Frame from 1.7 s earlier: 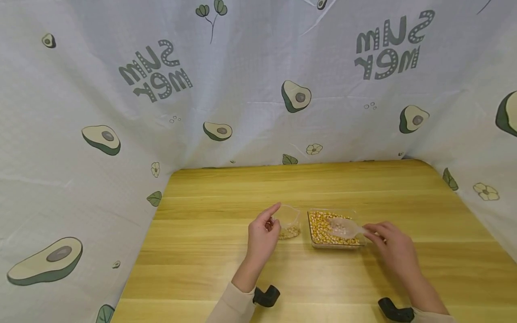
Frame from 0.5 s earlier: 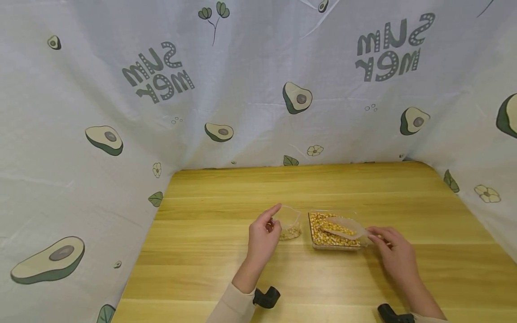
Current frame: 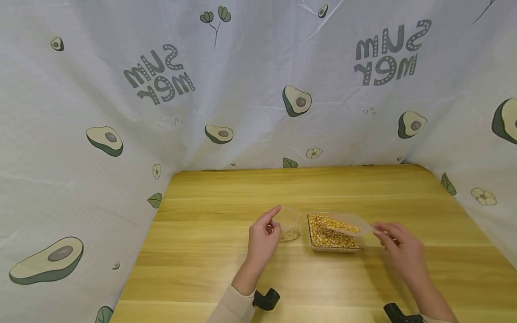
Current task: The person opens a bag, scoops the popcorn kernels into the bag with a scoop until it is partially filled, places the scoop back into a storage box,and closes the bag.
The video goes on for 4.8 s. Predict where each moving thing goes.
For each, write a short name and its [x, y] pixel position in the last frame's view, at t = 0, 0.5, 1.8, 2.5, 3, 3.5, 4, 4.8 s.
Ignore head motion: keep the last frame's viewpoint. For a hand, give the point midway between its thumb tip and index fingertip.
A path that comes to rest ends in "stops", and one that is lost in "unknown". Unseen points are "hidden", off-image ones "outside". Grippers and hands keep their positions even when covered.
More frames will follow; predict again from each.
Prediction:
translucent plastic scoop: [346, 224] [342, 219] [309, 214] [305, 214] [305, 214] [306, 216] [310, 219] [331, 221]
right hand: [386, 230] [383, 224] [346, 215] [339, 216] [340, 215] [342, 218] [345, 220] [368, 225]

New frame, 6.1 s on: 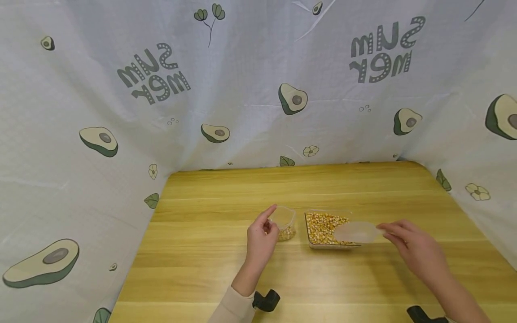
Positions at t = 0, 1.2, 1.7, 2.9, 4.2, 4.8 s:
translucent plastic scoop: [358, 232] [346, 235] [344, 235] [342, 233] [342, 228] [339, 220]
right hand: [392, 233] [373, 238] [374, 238] [375, 237] [380, 231] [378, 222]

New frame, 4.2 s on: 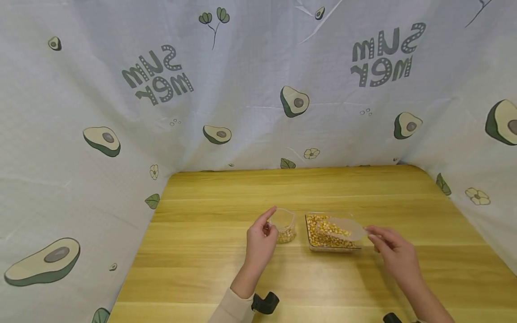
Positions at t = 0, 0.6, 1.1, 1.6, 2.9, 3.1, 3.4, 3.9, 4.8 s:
translucent plastic scoop: [343, 230] [340, 221] [329, 216] [315, 215] [303, 214] [303, 213] [304, 214] [306, 217] [327, 219]
right hand: [381, 233] [379, 224] [364, 217] [350, 214] [335, 212] [335, 212] [337, 213] [341, 217] [362, 224]

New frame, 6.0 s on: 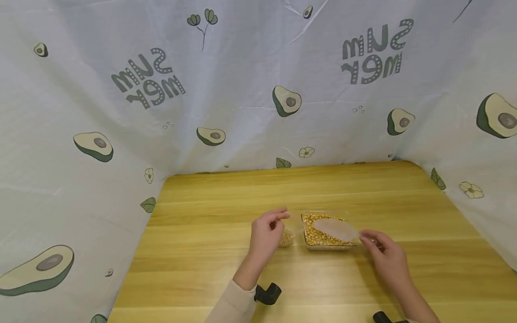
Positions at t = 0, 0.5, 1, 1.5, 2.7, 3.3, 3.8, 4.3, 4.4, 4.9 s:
left hand: [295, 219] [297, 212] [286, 216] stops
right hand: [373, 237] [373, 238] [374, 237] [377, 234] [377, 233] [369, 232] [365, 229] [367, 230] [366, 230] [361, 232]

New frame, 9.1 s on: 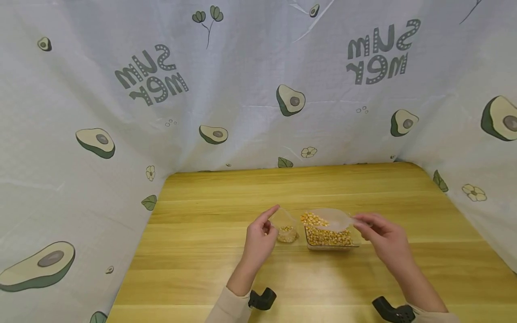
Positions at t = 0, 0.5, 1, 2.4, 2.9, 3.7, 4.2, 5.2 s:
translucent plastic scoop: [330, 220] [316, 218] [307, 217] [296, 214] [297, 215] [302, 217] [312, 218] [338, 227]
right hand: [365, 223] [352, 220] [343, 217] [329, 214] [331, 215] [337, 218] [347, 219] [375, 229]

